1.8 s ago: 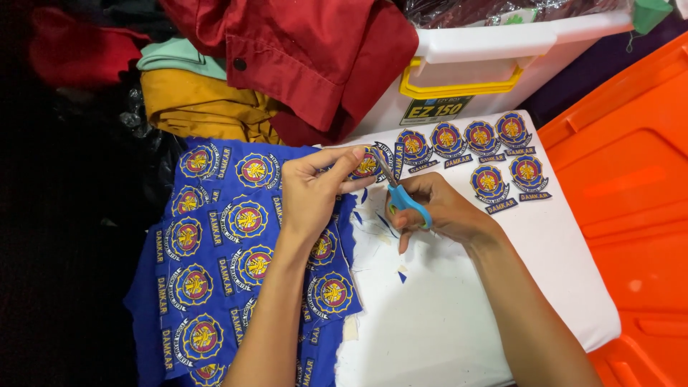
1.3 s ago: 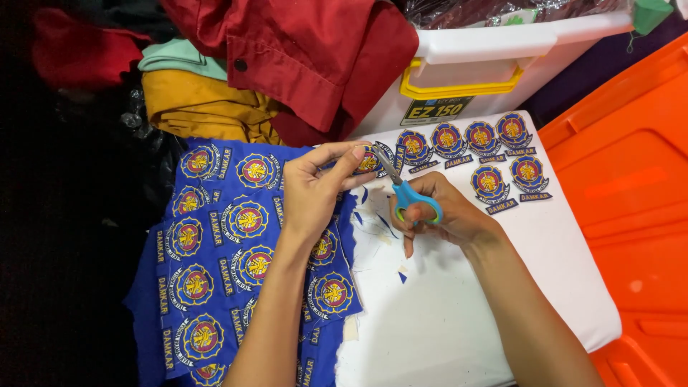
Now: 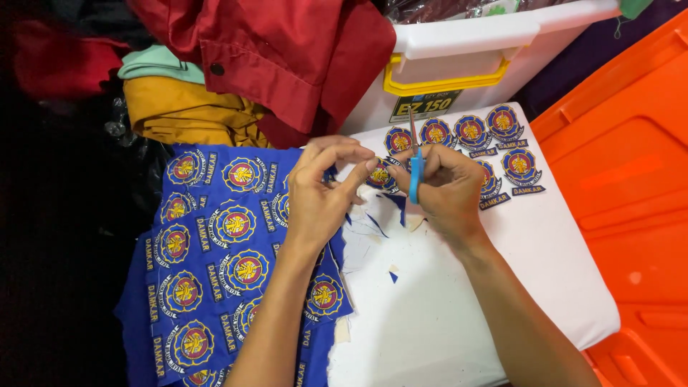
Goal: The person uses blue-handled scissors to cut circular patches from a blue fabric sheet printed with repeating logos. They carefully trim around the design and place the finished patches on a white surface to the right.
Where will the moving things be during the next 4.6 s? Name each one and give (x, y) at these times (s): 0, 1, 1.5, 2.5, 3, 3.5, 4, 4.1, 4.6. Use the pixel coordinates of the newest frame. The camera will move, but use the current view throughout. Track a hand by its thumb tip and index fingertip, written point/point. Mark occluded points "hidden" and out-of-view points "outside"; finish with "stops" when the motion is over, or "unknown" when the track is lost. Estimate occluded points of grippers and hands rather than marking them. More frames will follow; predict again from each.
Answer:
blue-handled scissors: (416, 161) (419, 157) (410, 165) (424, 163) (392, 187) (393, 186) (397, 186) (415, 177) (451, 138)
round DAMKAR logo patch: (382, 174) (387, 172) (385, 176) (378, 170) (368, 155) (368, 154) (369, 153) (370, 154) (402, 165)
left hand: (374, 159)/(368, 149) (372, 169)/(373, 167) (376, 170)/(373, 160) (361, 171)/(363, 166) (350, 154)/(351, 149) (352, 153)/(352, 149) (350, 152)/(350, 149) (350, 154)/(349, 149) (378, 169)/(379, 168)
right hand: (391, 170)/(427, 189) (389, 161)/(425, 184) (381, 167)/(415, 189) (390, 185)/(421, 201) (382, 208)/(403, 234) (390, 203)/(404, 231) (390, 210)/(412, 226) (400, 204)/(420, 215) (422, 151)/(450, 168)

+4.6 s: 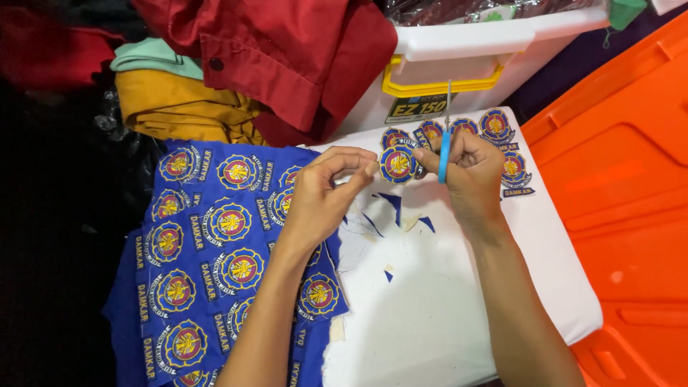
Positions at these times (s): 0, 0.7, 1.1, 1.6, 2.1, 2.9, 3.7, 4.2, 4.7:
blue-handled scissors: (446, 140) (446, 142) (448, 142) (426, 147) (432, 145) (428, 153) (431, 149) (450, 141) (431, 151)
round DAMKAR logo patch: (399, 164) (396, 159) (386, 161) (374, 153) (381, 156) (383, 167) (383, 181) (374, 175) (385, 161)
left hand: (376, 169)/(377, 168) (387, 186)/(381, 167) (369, 166)/(373, 147) (364, 160)/(359, 137) (368, 167)/(364, 138) (370, 168)/(368, 145) (377, 173)/(375, 161) (371, 166)/(371, 156) (373, 170)/(371, 164)
right hand: (418, 152)/(445, 169) (414, 150)/(440, 170) (414, 152)/(437, 165) (393, 164)/(419, 178) (398, 159)/(432, 176) (391, 168)/(422, 184) (393, 163)/(415, 175) (414, 154)/(425, 160) (397, 169)/(431, 178)

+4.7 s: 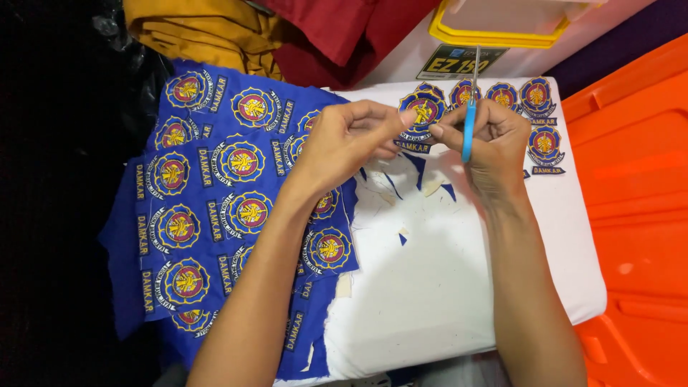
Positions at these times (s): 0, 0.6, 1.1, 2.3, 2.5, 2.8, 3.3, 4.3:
blue-handled scissors: (471, 111) (465, 112) (544, 86) (462, 110) (475, 112) (490, 111) (491, 133) (465, 147)
round DAMKAR logo patch: (420, 115) (414, 115) (402, 103) (403, 109) (400, 115) (405, 114) (447, 149) (399, 156)
left hand: (411, 121)/(403, 117) (411, 140)/(408, 121) (400, 125)/(394, 103) (385, 123)/(380, 108) (389, 116)/(384, 102) (389, 118)/(385, 103) (417, 138)/(417, 131) (404, 123)/(405, 109)
right hand: (429, 127)/(464, 142) (425, 125)/(460, 142) (494, 90)/(501, 105) (425, 127)/(449, 144) (439, 129)/(466, 148) (449, 125)/(472, 147) (450, 148)/(494, 166) (419, 162)/(434, 169)

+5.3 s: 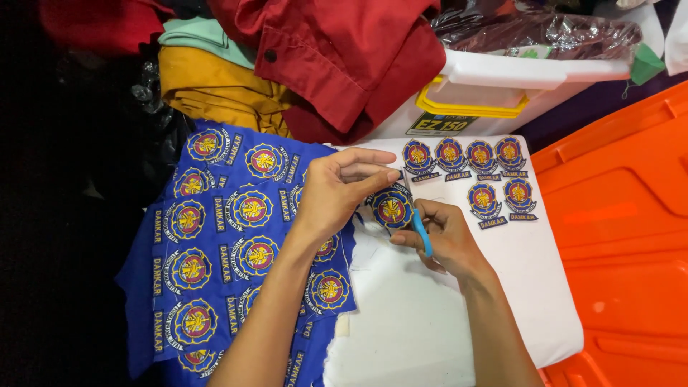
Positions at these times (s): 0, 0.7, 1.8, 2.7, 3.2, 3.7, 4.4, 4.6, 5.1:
blue-handled scissors: (416, 217) (416, 217) (416, 219) (416, 220) (424, 210) (516, 199) (536, 241) stops
round DAMKAR logo patch: (390, 206) (392, 207) (393, 204) (393, 204) (394, 207) (485, 194) (493, 238) stops
blue and white fabric scraps: (395, 224) (395, 224) (395, 224) (395, 224) (395, 224) (395, 224) (384, 210) (387, 216) (404, 245)
left hand: (398, 180)/(395, 156) (401, 180)/(395, 158) (397, 176)/(391, 154) (398, 177)/(392, 154) (402, 178)/(398, 158) (382, 167)/(376, 152) (469, 263)/(448, 211) (451, 293)/(410, 235) (447, 219)/(396, 162)
right hand: (389, 237)/(412, 235) (388, 235)/(414, 238) (387, 236)/(410, 240) (389, 235)/(411, 240) (396, 220)/(422, 229) (489, 199)/(521, 217) (510, 232)/(521, 244) stops

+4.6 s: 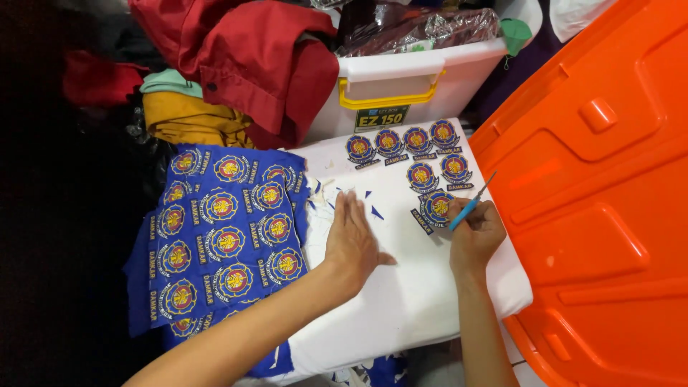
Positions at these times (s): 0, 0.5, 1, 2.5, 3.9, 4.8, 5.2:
blue-handled scissors: (472, 204) (471, 203) (473, 203) (486, 200) stops
blue and white fabric scraps: (339, 201) (350, 221) (366, 214) (331, 336) outside stops
left hand: (397, 258)/(361, 215) (378, 193)/(337, 154) (373, 257)/(375, 237) outside (389, 276)/(393, 257) outside/(419, 324) (422, 318)/(422, 306)
right hand: (450, 200)/(458, 209) (451, 197)/(458, 207) (450, 199)/(458, 210) (460, 197)/(470, 208) (460, 201)/(473, 217) (459, 198)/(467, 210) (458, 197)/(468, 210)

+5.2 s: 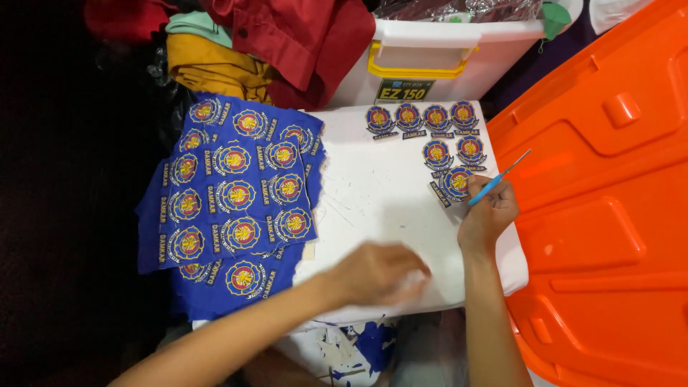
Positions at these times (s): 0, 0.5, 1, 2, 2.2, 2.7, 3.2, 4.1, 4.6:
blue-handled scissors: (496, 182) (437, 175) (418, 168) (387, 191) (391, 202) (409, 189) (414, 195) (436, 221) (405, 236)
round DAMKAR logo patch: (457, 185) (418, 186) (403, 154) (403, 154) (403, 154) (403, 154) (403, 154) (403, 154) hidden
small blue fabric sheet with logos: (238, 195) (238, 195) (238, 195) (238, 195) (238, 195) (238, 195) (265, 208) (342, 213) (355, 98)
left hand: (427, 284)/(427, 274) (377, 139)/(380, 132) (354, 113)/(358, 125) (353, 114)/(356, 125) (354, 112)/(358, 123) (283, 157)/(263, 131) (324, 171)/(317, 159) (371, 274)/(394, 243) (357, 115)/(367, 100)
right hand: (470, 176)/(479, 189) (419, 180)/(445, 183) (412, 175)/(429, 176) (395, 187)/(394, 179) (378, 196)/(389, 200) (395, 186)/(409, 204) (381, 192)/(383, 178) (390, 217)/(417, 232) (382, 256)/(397, 262)

